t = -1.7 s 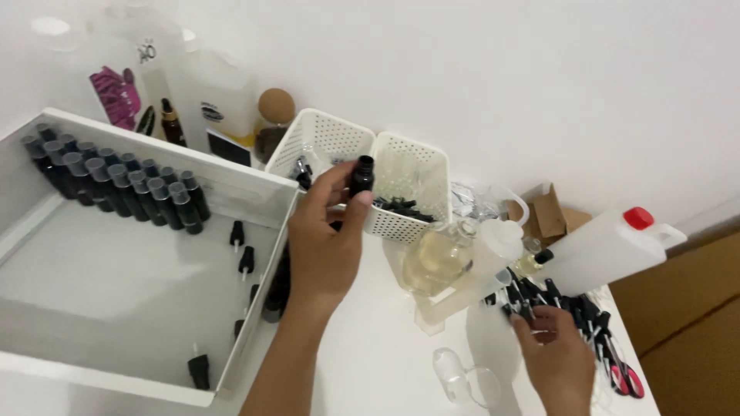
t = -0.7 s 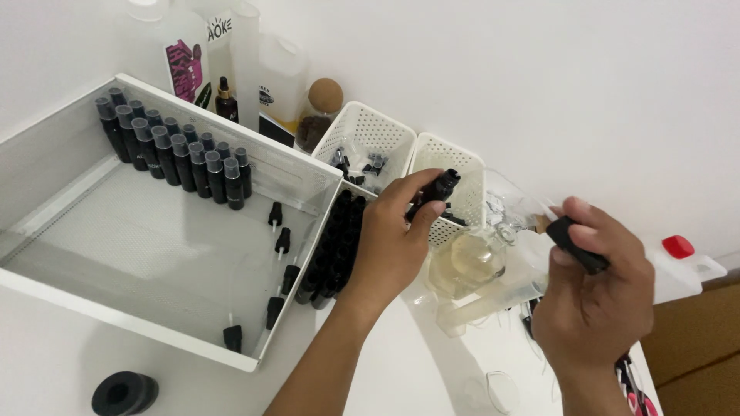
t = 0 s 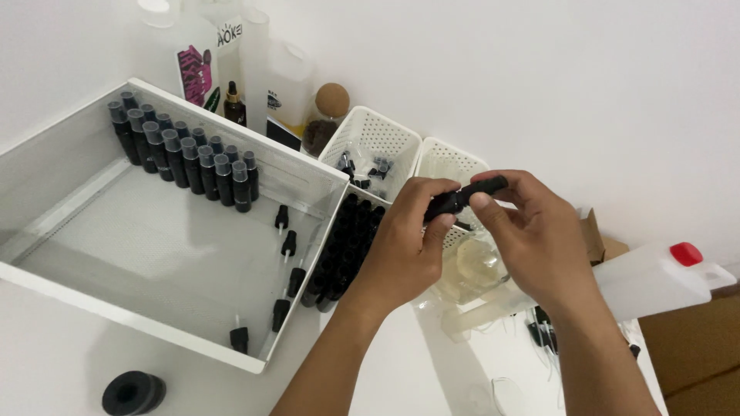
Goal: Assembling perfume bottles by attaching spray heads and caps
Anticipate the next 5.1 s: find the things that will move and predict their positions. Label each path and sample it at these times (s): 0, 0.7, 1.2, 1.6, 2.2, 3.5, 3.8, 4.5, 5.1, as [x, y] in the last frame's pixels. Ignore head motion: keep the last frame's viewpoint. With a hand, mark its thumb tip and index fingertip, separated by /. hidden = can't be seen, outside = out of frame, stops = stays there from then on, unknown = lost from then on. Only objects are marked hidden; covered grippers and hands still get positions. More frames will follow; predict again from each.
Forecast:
small black bottle: [441, 206] [427, 205] [434, 205] [439, 213] [465, 215] [612, 269] [634, 333] [587, 301] [578, 314]
black spray head with tube: [484, 187] [466, 191] [462, 192] [486, 190] [500, 194] [642, 239] [689, 290] [637, 277] [619, 284]
left hand: [450, 212]/[456, 187] [451, 211]/[446, 181] [454, 208]/[452, 184] [458, 208]/[466, 185] [471, 216]/[481, 213] [626, 271]/[616, 296] [645, 315]/[628, 353] [608, 314]/[597, 278] [591, 331]/[557, 330]
right hand: [478, 197]/[473, 183] [449, 167]/[469, 225] [463, 167]/[492, 221] [472, 181]/[483, 190] [481, 201]/[503, 204] [652, 260]/[600, 233] [707, 314]/[623, 281] [653, 295]/[591, 250] [644, 309]/[572, 290]

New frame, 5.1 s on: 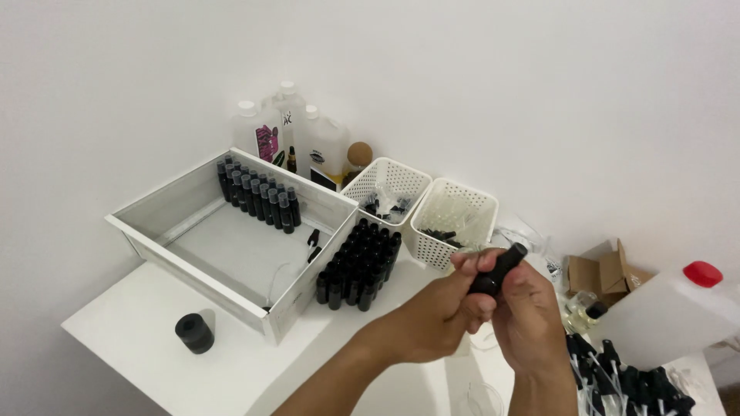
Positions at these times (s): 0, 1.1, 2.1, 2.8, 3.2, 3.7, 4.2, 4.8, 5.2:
small black bottle: [484, 285] [488, 225] [481, 223] [448, 230] [444, 231] [455, 225] [442, 226] hidden hidden
black spray head with tube: [510, 258] [495, 179] [476, 180] [439, 189] [435, 190] [450, 190] [445, 205] hidden hidden
small clear cap: hidden hidden hidden [439, 157] [439, 161] [450, 177] [444, 198] hidden hidden
left hand: [489, 297]/[483, 308] [406, 197]/[399, 196] [375, 214]/[377, 205] [437, 162]/[435, 151] [434, 162]/[439, 149] [435, 161]/[450, 165] [444, 188]/[464, 190] [319, 166]/[326, 183] [320, 209]/[322, 202]
right hand: [522, 273]/[481, 267] [497, 243]/[497, 216] [493, 241]/[490, 218] [459, 246]/[456, 224] [454, 249]/[451, 224] [461, 248]/[462, 222] [445, 258]/[466, 231] [521, 264]/[525, 238] [554, 283]/[549, 252]

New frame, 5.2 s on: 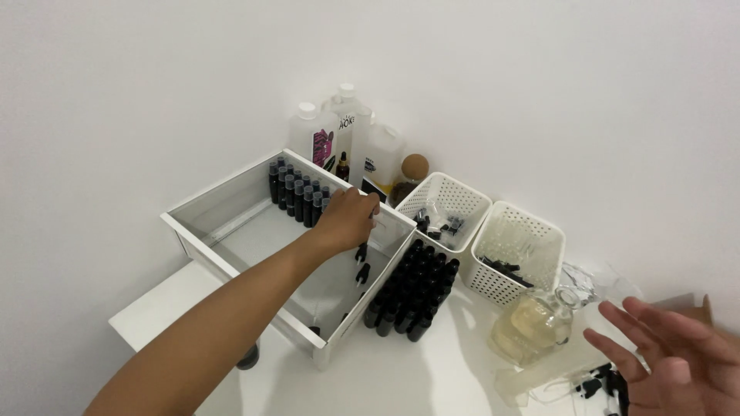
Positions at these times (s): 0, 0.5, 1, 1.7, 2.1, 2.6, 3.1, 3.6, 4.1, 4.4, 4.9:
clear plastic measuring cylinder: [549, 369] [549, 369] [549, 369] [549, 369] [522, 347] [491, 310] [496, 311] [503, 316] stops
glass bottle of yellowish liquid: [532, 326] [532, 326] [532, 326] [532, 326] [532, 326] [532, 326] [528, 332] [529, 358] [568, 361] [576, 352] [571, 353]
left hand: [370, 222]/[373, 215] [348, 218]/[361, 218] [345, 219]/[358, 218] [489, 353]/[493, 334] [489, 387]/[492, 361] [464, 346]/[464, 327] [468, 351]/[466, 326] [468, 352]/[470, 323] [469, 354]/[472, 328] stops
right hand: [674, 363]/[664, 321] [669, 364]/[663, 327] [678, 362]/[668, 327] [666, 352]/[669, 327] [532, 345]/[535, 327] [520, 330]/[590, 291] [517, 355]/[564, 322] [511, 379]/[579, 344] [558, 377]/[627, 349] [562, 368]/[607, 314] [554, 372]/[564, 309]

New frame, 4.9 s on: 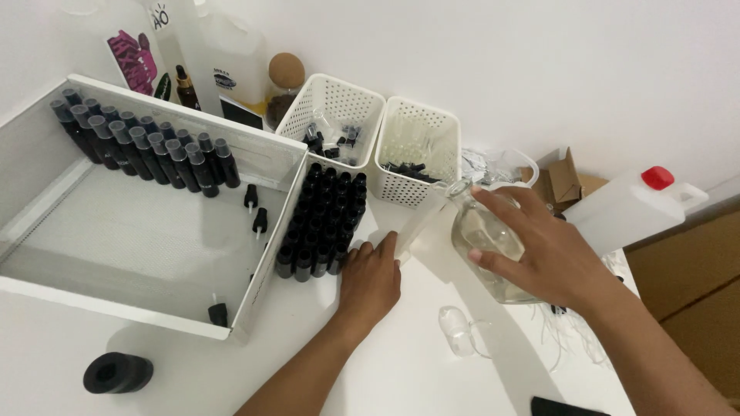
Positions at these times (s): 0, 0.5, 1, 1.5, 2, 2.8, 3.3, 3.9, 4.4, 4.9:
right hand: [474, 260]/[473, 196] [481, 251]/[472, 189] stops

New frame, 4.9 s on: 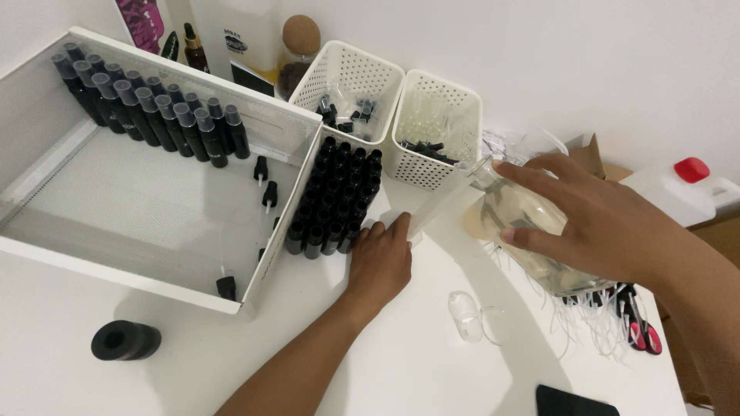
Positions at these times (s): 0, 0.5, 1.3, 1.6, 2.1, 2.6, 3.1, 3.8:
glass bottle of yellowish liquid: [534, 228] [533, 227] [534, 227] [533, 227] [533, 227] [528, 230] [475, 230] [467, 209]
right hand: [509, 237]/[499, 166] [508, 235]/[499, 164] [508, 235]/[496, 166] [509, 235]/[498, 166] [509, 235]/[496, 165] [506, 234]/[499, 168] [456, 244]/[486, 190] [468, 228]/[501, 221]

